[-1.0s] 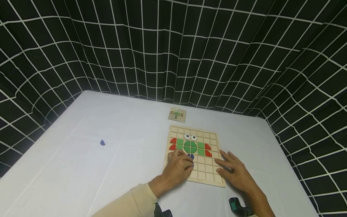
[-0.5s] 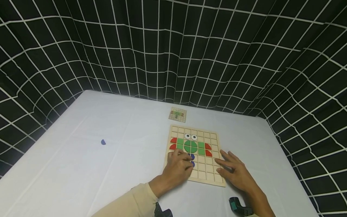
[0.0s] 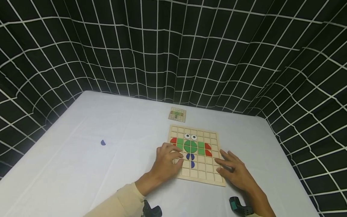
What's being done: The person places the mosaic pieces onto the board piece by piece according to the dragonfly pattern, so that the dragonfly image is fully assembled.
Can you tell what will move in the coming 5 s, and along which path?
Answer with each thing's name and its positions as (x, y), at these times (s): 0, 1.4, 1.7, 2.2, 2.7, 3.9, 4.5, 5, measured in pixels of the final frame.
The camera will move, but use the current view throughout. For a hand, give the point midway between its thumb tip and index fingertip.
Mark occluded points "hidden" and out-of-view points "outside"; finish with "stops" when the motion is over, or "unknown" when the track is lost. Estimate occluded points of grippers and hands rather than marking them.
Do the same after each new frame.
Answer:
blue semicircle mosaic piece: (103, 143) (103, 143) (102, 143) (103, 142) (105, 142) (158, 146) (181, 157) (188, 162)
left hand: (186, 159) (103, 139) (105, 141) (106, 142) (110, 141) (165, 147) (187, 158) (195, 164)

